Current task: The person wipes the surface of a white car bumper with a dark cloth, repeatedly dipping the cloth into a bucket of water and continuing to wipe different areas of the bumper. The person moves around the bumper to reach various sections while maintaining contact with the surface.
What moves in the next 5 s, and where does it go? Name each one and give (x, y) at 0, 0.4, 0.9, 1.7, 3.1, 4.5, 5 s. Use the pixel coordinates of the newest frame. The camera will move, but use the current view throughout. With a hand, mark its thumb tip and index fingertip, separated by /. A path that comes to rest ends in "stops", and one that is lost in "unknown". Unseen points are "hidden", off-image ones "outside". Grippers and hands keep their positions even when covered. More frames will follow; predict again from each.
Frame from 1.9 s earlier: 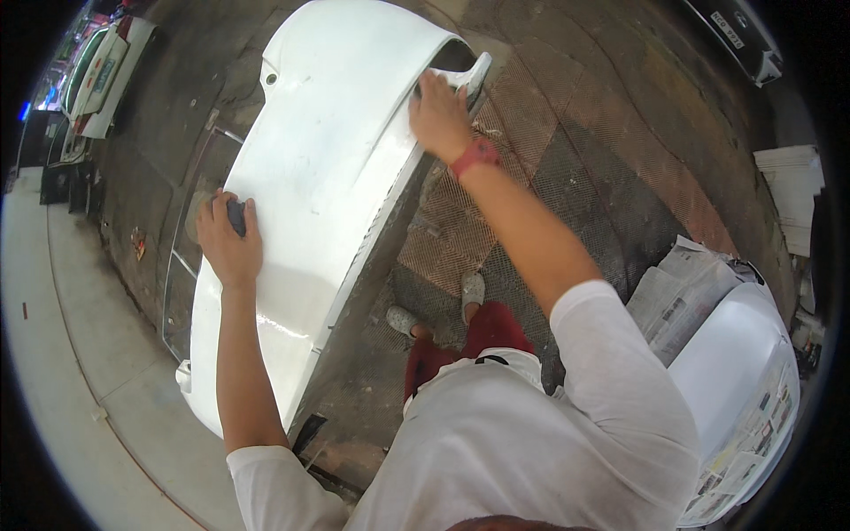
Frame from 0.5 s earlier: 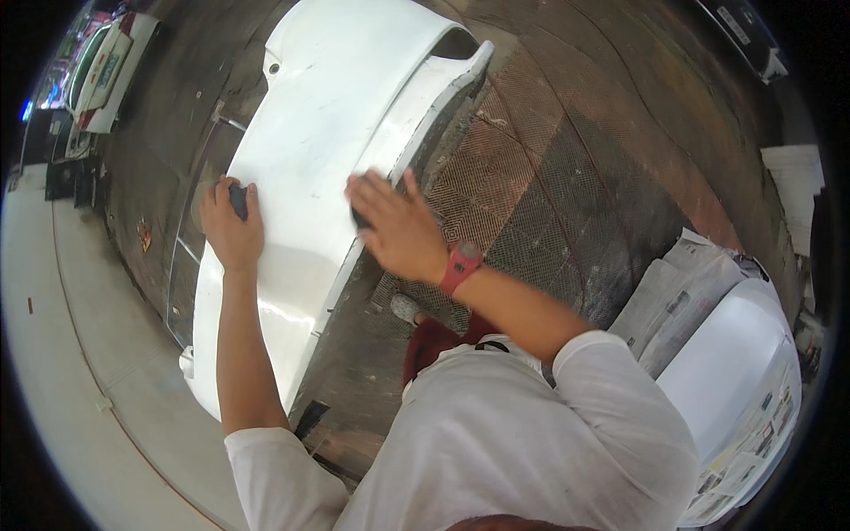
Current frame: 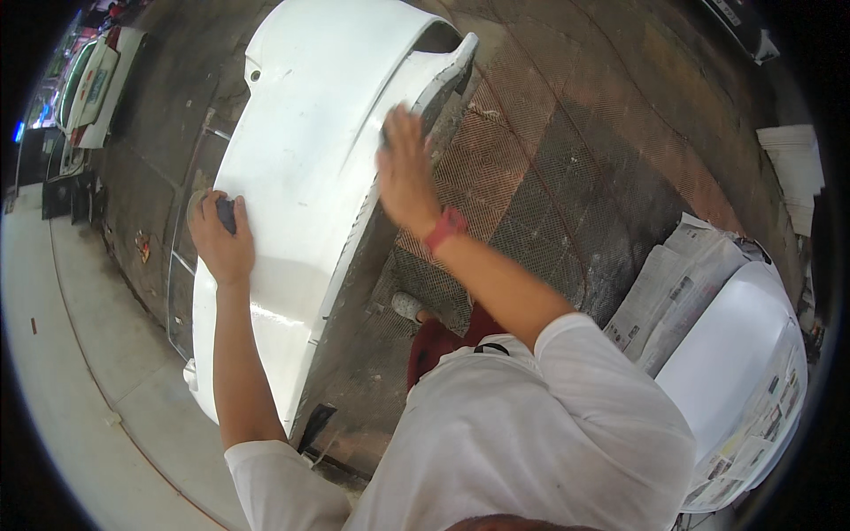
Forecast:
crumpled dark blue cloth: (226, 214) (229, 205) (231, 198) (243, 393) (245, 388) (308, 166) (198, 308)
flat black sanding pad: (386, 137) (344, 254) (346, 275) (374, 228) hidden (289, 249) (242, 289)
left hand: (238, 197)/(222, 190) (242, 191)/(226, 186) (242, 186)/(225, 181) (243, 385)/(232, 387) (258, 396)/(239, 388) (315, 169)/(302, 176) (196, 296)/(188, 300)
right hand: (390, 133)/(404, 98) (344, 280)/(337, 236) (351, 294)/(332, 252) (380, 244)/(353, 213) (319, 400)/(291, 399) (319, 251)/(293, 235) (255, 294)/(224, 271)

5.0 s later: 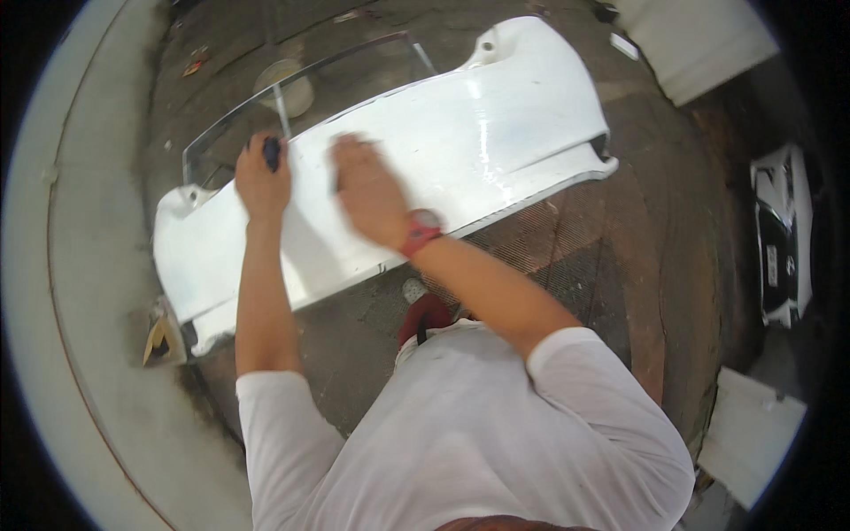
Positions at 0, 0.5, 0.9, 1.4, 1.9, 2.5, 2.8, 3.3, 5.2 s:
crumpled dark blue cloth: (272, 153) (270, 155) (269, 153) (256, 154) (571, 168) (504, 81) (500, 83) (496, 76) (603, 170)
flat black sanding pad: (337, 175) (378, 135) (380, 143) (458, 193) (570, 176) (583, 174) (593, 169) (589, 164) (595, 139)
left hand: (283, 141)/(270, 137) (281, 146)/(268, 142) (280, 143)/(265, 137) (270, 142)/(258, 138) (592, 180)/(571, 170) (512, 86)/(505, 63) (507, 88)/(498, 64) (503, 80)/(493, 57) (604, 174)/(599, 163)
right hand: (343, 190)/(338, 147) (381, 142)/(392, 101) (388, 153)/(395, 118) (468, 204)/(472, 170) (561, 181)/(574, 160) (579, 179)/(586, 162) (593, 171)/(593, 164) (595, 165)/(584, 160) (596, 148)/(593, 140)

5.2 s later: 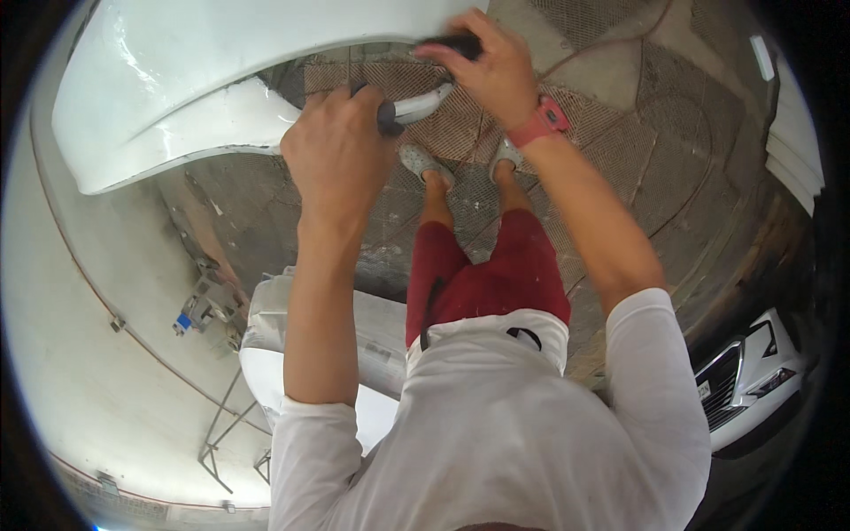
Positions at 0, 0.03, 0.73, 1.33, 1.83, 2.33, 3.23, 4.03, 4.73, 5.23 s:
crumpled dark blue cloth: (385, 118) (386, 119) (375, 112) (376, 123) (504, 95) (416, 155) (383, 165) (365, 166) hidden hidden
flat black sanding pad: (454, 46) (439, 42) (459, 42) (506, 83) (610, 153) (467, 55) (469, 105) (353, 121) (298, 119) (257, 103)
left hand: (386, 127)/(374, 103) (385, 125)/(373, 102) (386, 126)/(371, 102) (437, 113)/(396, 73) (525, 97)/(422, 63) (396, 117)/(396, 118) (343, 121)/(362, 123) (331, 133)/(359, 131) (345, 143)/(361, 136) (376, 156)/(370, 141)
right hand: (432, 65)/(455, 46) (420, 58)/(444, 37) (423, 58)/(445, 39) (484, 86)/(499, 82) (592, 146)/(609, 139) (445, 62)/(465, 35) (464, 131)/(451, 96) (408, 136)/(381, 106) (336, 133)/(309, 104) (303, 143)/(274, 105)

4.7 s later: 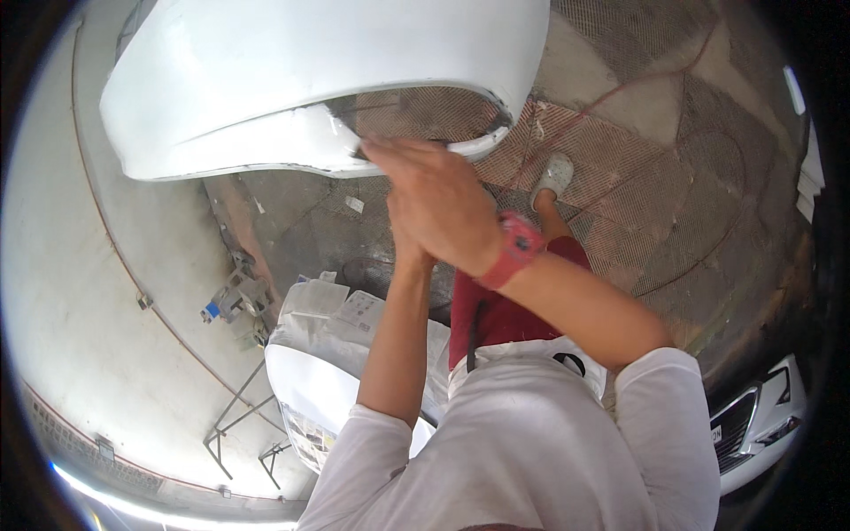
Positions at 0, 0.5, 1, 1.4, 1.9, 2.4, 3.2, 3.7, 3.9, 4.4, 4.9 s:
crumpled dark blue cloth: hidden hidden hidden hidden (418, 194) (402, 179) (389, 165) (386, 184) (385, 199) (394, 202) (437, 223)
flat black sanding pad: (361, 151) (322, 131) (361, 161) (398, 159) (474, 136) (496, 120) (483, 118) (493, 101) (497, 89) (489, 104) (594, 201)
left hand: (401, 175)/(415, 167) (430, 191)/(423, 173) (410, 177)/(415, 164) (406, 174)/(406, 159) (374, 169)/(399, 150) (377, 156)/(405, 131) (369, 143)/(399, 124) (363, 163)/(387, 135) (350, 174)/(384, 146) (352, 177)/(382, 164) (452, 199)/(446, 180)
right hand: (396, 169)/(372, 139) (363, 174)/(338, 134) (414, 183)/(387, 150) (440, 180)/(421, 145) (473, 175)/(488, 132) (477, 140)/(502, 118) (478, 124)/(493, 114) (485, 110)/(491, 98) (497, 93)/(495, 85) (488, 113)/(494, 99) (601, 209)/(609, 195)

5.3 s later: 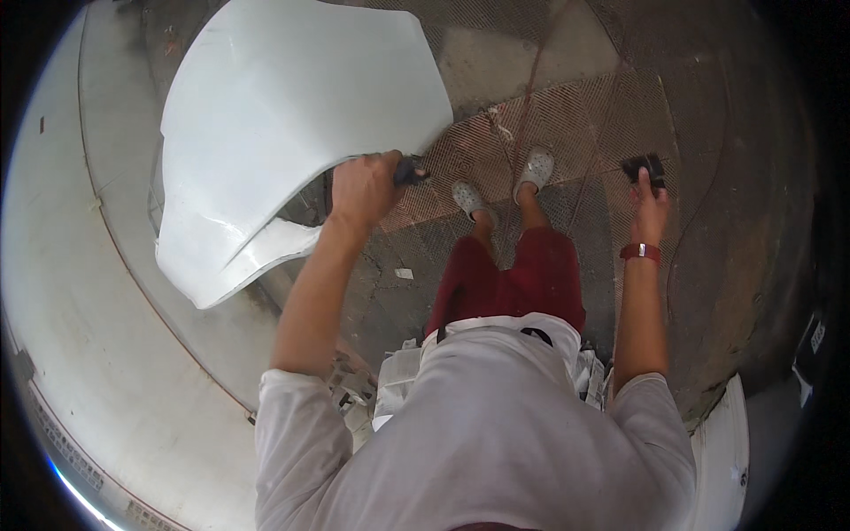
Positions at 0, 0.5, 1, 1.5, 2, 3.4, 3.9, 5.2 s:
crumpled dark blue cloth: (405, 170) (329, 235) (327, 240) (323, 242) (321, 249) (283, 264) (257, 284) (256, 285)
flat black sanding pad: (644, 171) (491, 167) (383, 183) (416, 155) hidden (293, 230) (299, 233) (315, 231)
left hand: (395, 181)/(393, 164) (331, 240)/(329, 207) (327, 240)/(329, 211) (319, 244)/(325, 212) (327, 244)/(323, 216) (287, 256)/(266, 241) (257, 275)/(235, 268) (258, 275)/(235, 269)
right hand: (638, 174)/(643, 173) (474, 176)/(496, 148) (388, 209)/(390, 171) (408, 169)/(423, 146) (379, 213)/(380, 180) (316, 239)/(288, 219) (321, 246)/(284, 236) (345, 242)/(302, 239)

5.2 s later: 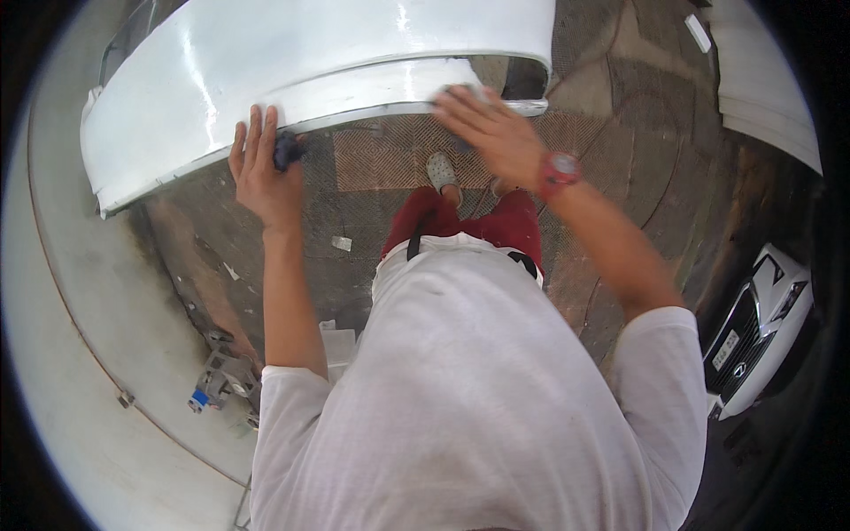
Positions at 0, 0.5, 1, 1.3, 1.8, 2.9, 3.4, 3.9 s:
crumpled dark blue cloth: (287, 149) (295, 141) (294, 144) (295, 138) (290, 141) (337, 97) (540, 112) (541, 103)
flat black sanding pad: (449, 106) (357, 91) (418, 94) (418, 79) (563, 99) (528, 127) (610, 141) (610, 99)
left hand: (292, 136)/(274, 106) (297, 133)/(277, 100) (293, 135)/(277, 103) (295, 128)/(277, 97) (296, 127)/(274, 99) (369, 85)/(353, 75) (550, 80)/(524, 78) (529, 71)/(523, 78)
right hand: (474, 135)/(429, 106) (359, 104)/(357, 80) (416, 117)/(433, 89) (395, 107)/(416, 76) (548, 111)/(560, 83) (537, 127)/(541, 113) (616, 136)/(615, 131) (610, 89)/(604, 90)

